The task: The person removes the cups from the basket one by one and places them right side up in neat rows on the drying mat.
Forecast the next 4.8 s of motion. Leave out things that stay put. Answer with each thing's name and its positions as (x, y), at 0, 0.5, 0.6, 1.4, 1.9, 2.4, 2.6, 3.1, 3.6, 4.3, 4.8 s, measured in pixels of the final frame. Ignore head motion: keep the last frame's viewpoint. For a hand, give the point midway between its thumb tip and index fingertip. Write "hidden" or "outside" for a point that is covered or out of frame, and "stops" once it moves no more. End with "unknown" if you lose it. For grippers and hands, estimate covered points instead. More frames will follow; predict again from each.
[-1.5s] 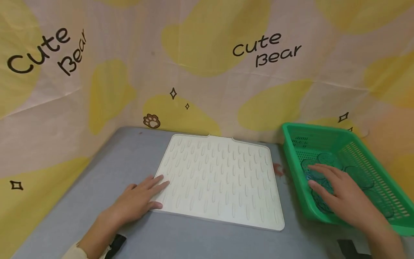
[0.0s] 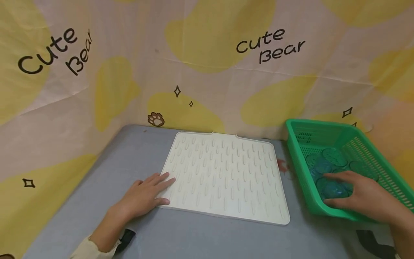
clear blue glass cup: (332, 190) (334, 184) (337, 182) (332, 177) (331, 178) (328, 178) (329, 178) (323, 175) (291, 170) (255, 170) (235, 161)
right hand: (322, 189) (328, 178) (332, 174) (333, 169) (330, 171) (325, 173) (326, 174) (319, 169) (286, 166) (247, 168) (228, 158)

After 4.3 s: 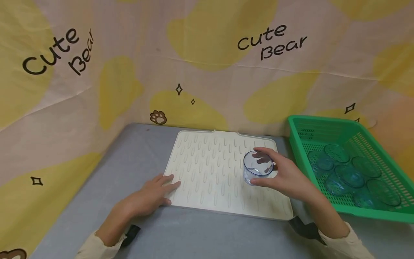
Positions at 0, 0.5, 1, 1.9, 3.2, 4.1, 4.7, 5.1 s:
clear blue glass cup: (257, 167) (238, 158) (223, 152) (210, 145) stops
right hand: (249, 165) (231, 156) (217, 150) (205, 144) (226, 152) (334, 155) (339, 162) (338, 166)

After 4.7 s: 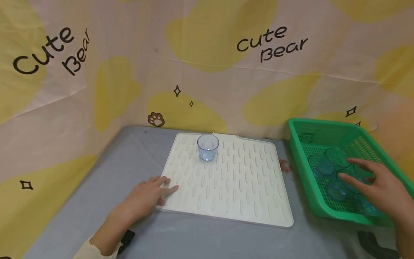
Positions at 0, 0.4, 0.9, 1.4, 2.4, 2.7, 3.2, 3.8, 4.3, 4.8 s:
clear blue glass cup: (345, 186) (345, 186) (346, 185) (347, 185) (341, 187) (341, 187) (340, 181) (339, 181) (337, 174) (338, 171)
right hand: (342, 166) (341, 171) (341, 173) (345, 175) (337, 184) (339, 184) (338, 175) (336, 178) (333, 172) (331, 168)

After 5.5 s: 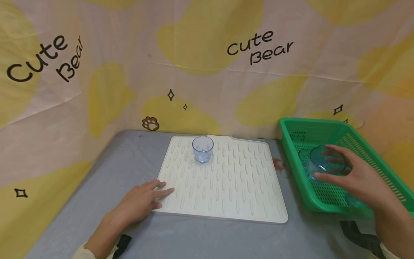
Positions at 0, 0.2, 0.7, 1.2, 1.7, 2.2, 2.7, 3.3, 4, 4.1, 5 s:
clear blue glass cup: (327, 163) (324, 162) (304, 165) (281, 174) (261, 172) (240, 161) (229, 153) (226, 151) stops
right hand: (319, 161) (318, 158) (299, 161) (273, 171) (253, 168) (235, 158) (225, 149) (222, 148) (221, 149) (221, 149) (245, 157)

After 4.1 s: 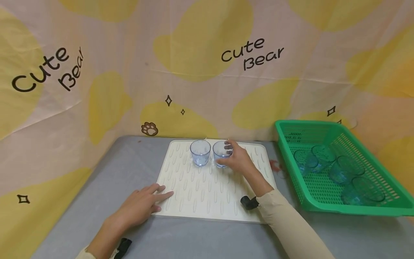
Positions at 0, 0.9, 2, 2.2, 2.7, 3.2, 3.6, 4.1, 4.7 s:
clear blue glass cup: (363, 191) (363, 191) (363, 191) (354, 189) (334, 184) (331, 181) (331, 181) (330, 173) (330, 171)
right hand: (218, 152) (241, 159) (358, 169) (356, 171) (333, 176) (330, 181) (328, 180) (326, 170) (324, 170)

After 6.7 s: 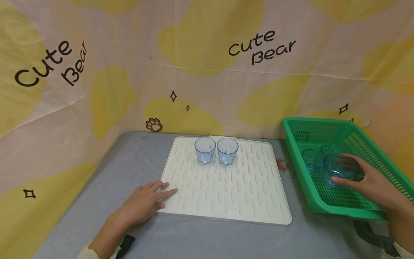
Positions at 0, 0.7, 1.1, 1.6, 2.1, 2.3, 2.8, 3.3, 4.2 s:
clear blue glass cup: (341, 170) (337, 167) (328, 167) (309, 170) (294, 168) (290, 165) (270, 160) (259, 160) (252, 154)
right hand: (333, 166) (331, 166) (323, 167) (304, 169) (288, 166) (283, 163) (265, 158) (254, 157) (249, 150)

